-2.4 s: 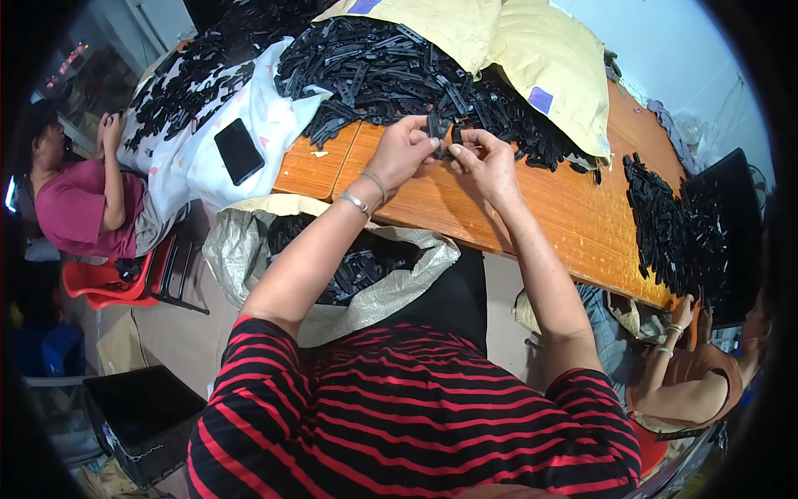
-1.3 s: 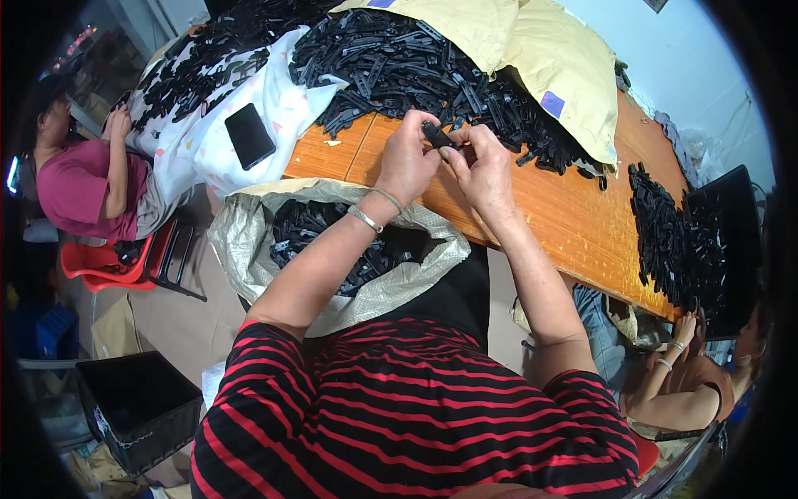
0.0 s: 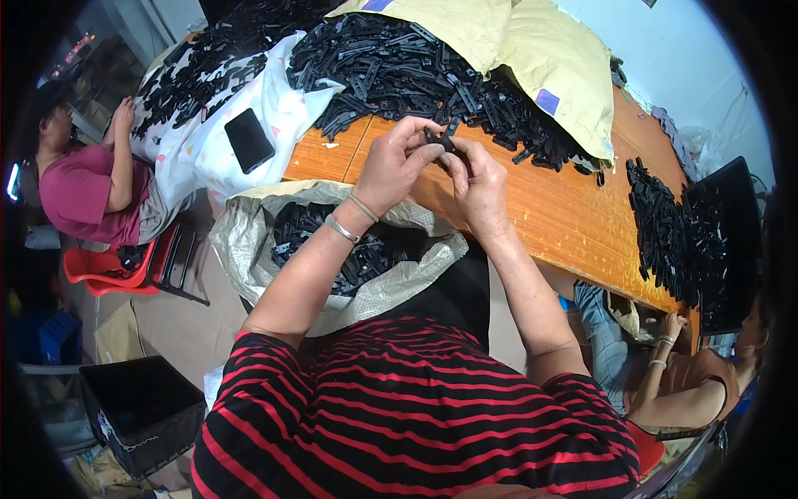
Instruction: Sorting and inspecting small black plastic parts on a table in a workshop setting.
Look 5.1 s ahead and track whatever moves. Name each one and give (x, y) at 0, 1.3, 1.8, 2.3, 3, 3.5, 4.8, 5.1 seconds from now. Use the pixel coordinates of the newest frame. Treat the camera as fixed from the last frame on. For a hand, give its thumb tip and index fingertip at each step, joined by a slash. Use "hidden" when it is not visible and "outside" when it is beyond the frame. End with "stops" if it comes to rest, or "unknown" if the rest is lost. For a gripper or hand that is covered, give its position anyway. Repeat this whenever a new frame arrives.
long black plastic strip: (435, 138) (408, 154) hidden hidden hidden hidden hidden hidden
short black plastic clip: (449, 145) (410, 155) hidden hidden hidden hidden hidden hidden
short black plastic clip: hidden (464, 149) (464, 149) (462, 167) (467, 150) (450, 141) hidden hidden
left hand: (439, 148)/(440, 133) (427, 163)/(425, 148) (390, 177)/(390, 175) (442, 127)/(430, 121) (448, 146)/(439, 133) (444, 148)/(444, 126) (405, 207)/(398, 217) (451, 136)/(457, 118)
right hand: (446, 156)/(449, 141) (416, 180)/(431, 166) (456, 171)/(461, 159) (466, 170)/(464, 163) (466, 165)/(473, 156) (453, 153)/(460, 142) (443, 193)/(450, 187) (511, 140)/(513, 125)

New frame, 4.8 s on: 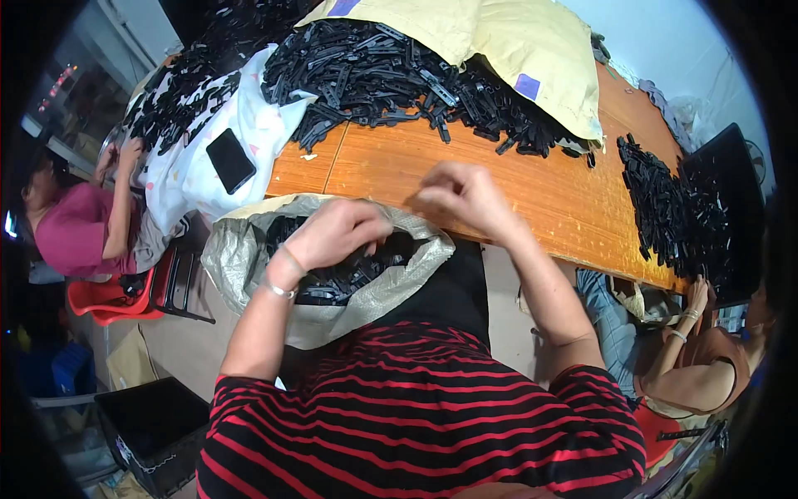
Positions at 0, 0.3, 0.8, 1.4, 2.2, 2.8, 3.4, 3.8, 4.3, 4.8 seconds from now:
long black plastic strip: hidden hidden hidden (450, 178) (452, 183) (457, 178) (444, 155) stops
short black plastic clip: hidden hidden hidden hidden (479, 179) (475, 174) (457, 160) (457, 162) (452, 159) (448, 157)
left hand: (385, 213)/(380, 224) (429, 133)/(434, 114) (434, 141)/(442, 135) (421, 161)/(430, 153) (449, 183)/(457, 181) (451, 187)/(445, 179) (454, 171)/(449, 147) (447, 170)/(447, 146) (454, 170)/(453, 143) (450, 162)/(445, 142)
right hand: (424, 195)/(432, 187) (494, 130)/(494, 115) (471, 149)/(474, 138) (486, 178)/(481, 168) (487, 183)/(483, 173) (472, 180)/(477, 177) (460, 172)/(466, 162) (457, 175)/(465, 166) (455, 171)/(465, 157) (443, 171)/(455, 156)

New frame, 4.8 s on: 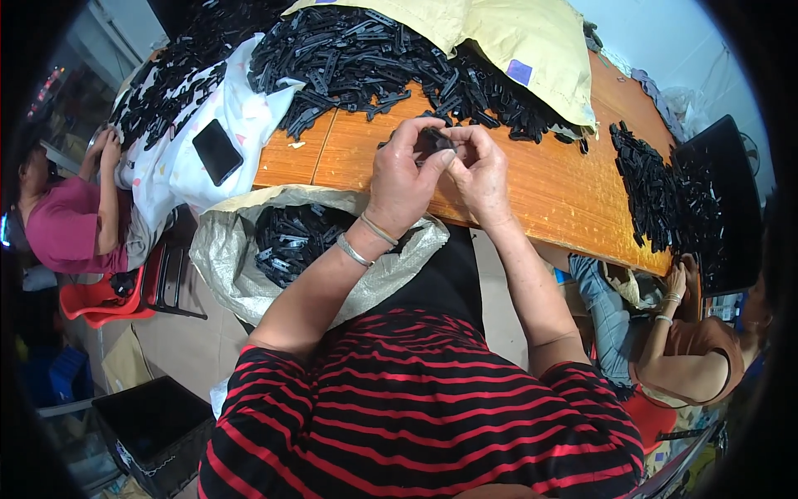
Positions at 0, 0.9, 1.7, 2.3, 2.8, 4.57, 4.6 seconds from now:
long black plastic strip: hidden (429, 136) (408, 134) (411, 130) (408, 133) (344, 222) (344, 222)
short black plastic clip: hidden (452, 139) (437, 131) (432, 132) (422, 137) (344, 227) (344, 227)
left hand: (442, 147)/(437, 127) (421, 140)/(417, 131) (421, 143)/(421, 126) (421, 139)/(422, 121) (426, 147)/(421, 118) (364, 182)/(367, 192) (358, 189)/(360, 198)
right hand: (435, 156)/(446, 141) (458, 145)/(465, 136) (441, 136)/(442, 118) (432, 141)/(430, 120) (429, 148)/(426, 127) (413, 190)/(424, 175) (425, 177)/(435, 167)

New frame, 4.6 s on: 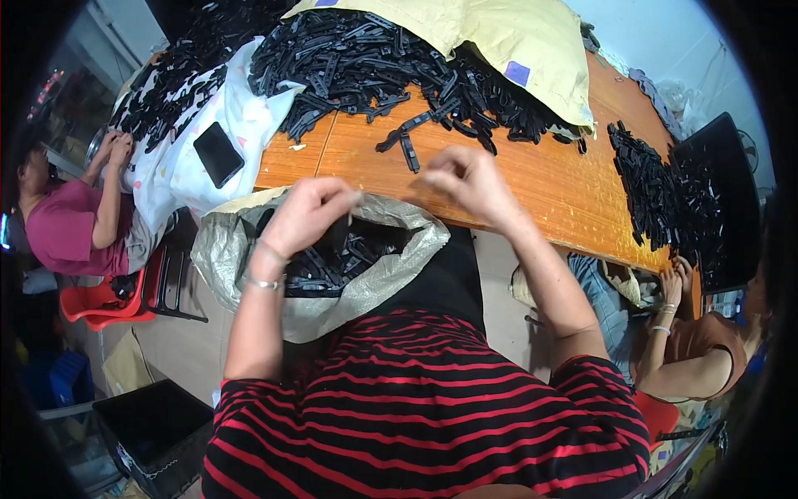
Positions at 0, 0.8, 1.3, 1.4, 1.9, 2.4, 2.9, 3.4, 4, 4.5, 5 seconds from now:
long black plastic strip: (409, 153) (425, 151) (426, 149) (422, 153) (418, 145) (411, 135) (407, 142) hidden hidden hidden hidden
short black plastic clip: (464, 130) (458, 147) (431, 136) (425, 139) (429, 139) (418, 141) (410, 145) hidden hidden hidden hidden
short black plastic clip: hidden hidden hidden hidden hidden hidden (492, 143) (487, 146) (484, 149) (462, 159) (454, 162)
left hand: (359, 189)/(361, 198) (414, 151)/(411, 144) (429, 150)/(425, 131) (420, 149)/(420, 133) (420, 148)/(419, 136) (426, 150)/(422, 126) (420, 152)/(417, 139) (358, 196)/(355, 195) (390, 136)/(382, 134) (393, 156)/(386, 145) (403, 143)/(402, 134)
right hand: (426, 177)/(436, 167) (455, 159)/(469, 146) (432, 144)/(439, 134) (429, 146)/(435, 136) (436, 146)/(441, 137) (428, 154)/(438, 142) (413, 161)/(423, 151) (450, 158)/(459, 156) (487, 157)/(495, 145) (459, 155)/(457, 142) (458, 164)/(463, 153)

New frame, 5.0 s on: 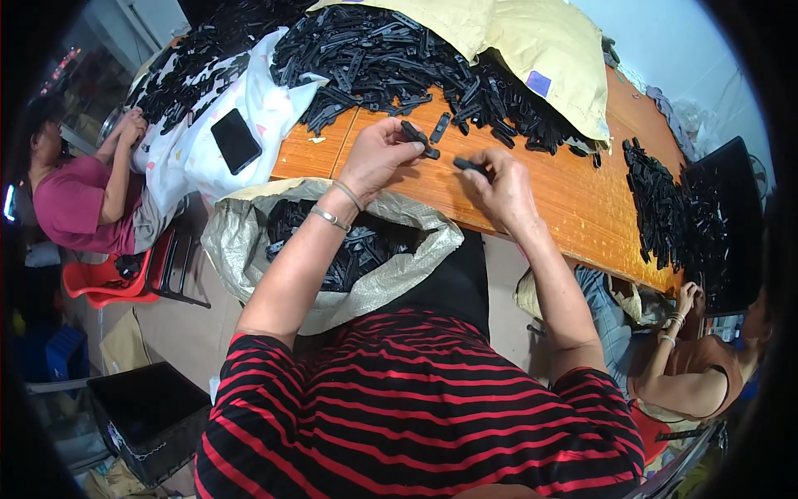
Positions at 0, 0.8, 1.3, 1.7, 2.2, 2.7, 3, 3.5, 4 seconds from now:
long black plastic strip: (419, 140) (423, 144) (416, 155) (386, 171) hidden hidden hidden hidden hidden
short black plastic clip: (470, 166) (442, 150) (422, 158) (393, 179) hidden hidden hidden hidden hidden
long black plastic strip: (440, 127) (440, 127) (440, 127) (440, 127) (440, 127) (447, 129) (437, 139) (424, 134) (425, 140)
short black plastic clip: hidden hidden hidden hidden (506, 132) (479, 152) (477, 148) (449, 134) (450, 142)
left hand: (422, 144)/(421, 135) (436, 159)/(434, 143) (432, 165)/(428, 149) (401, 172)/(394, 177) (403, 141)/(396, 132) (434, 131)/(428, 125) (433, 141)/(430, 134) (440, 146)/(439, 130) (445, 148)/(443, 133)
right hand: (474, 168)/(479, 158) (443, 158)/(450, 146) (430, 177)/(437, 157) (391, 205)/(412, 193) (503, 141)/(513, 137) (478, 158)/(487, 148) (475, 154)/(478, 139) (454, 141)/(458, 124) (449, 148)/(453, 133)

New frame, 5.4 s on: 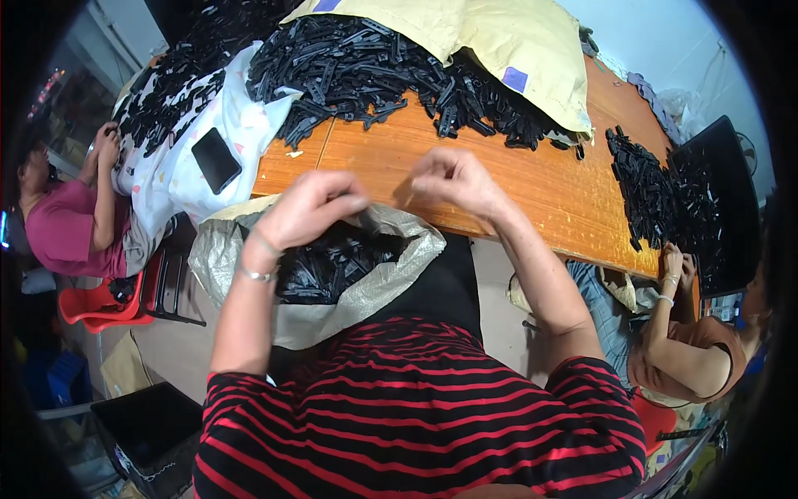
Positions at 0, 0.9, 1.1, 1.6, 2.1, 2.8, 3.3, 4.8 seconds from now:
long black plastic strip: hidden (429, 139) (415, 143) (417, 143) (430, 136) (405, 138) (400, 147) hidden
short black plastic clip: hidden (439, 152) (442, 170) (441, 166) (441, 139) (423, 144) (413, 151) hidden
handful of black plastic strips: hidden hidden hidden hidden hidden hidden (296, 131) (310, 124)
left hand: (361, 204)/(362, 206) (420, 137)/(415, 133) (399, 140)/(395, 137) (409, 144)/(407, 138) (433, 141)/(426, 128) (413, 146)/(414, 126) (417, 156)/(411, 130) (312, 139)/(296, 118)
right hand: (412, 185)/(416, 178) (453, 150)/(458, 146) (459, 150)/(458, 145) (440, 171)/(439, 154) (439, 141)/(443, 131) (422, 150)/(423, 137) (415, 160)/(425, 149) (480, 134)/(485, 114)

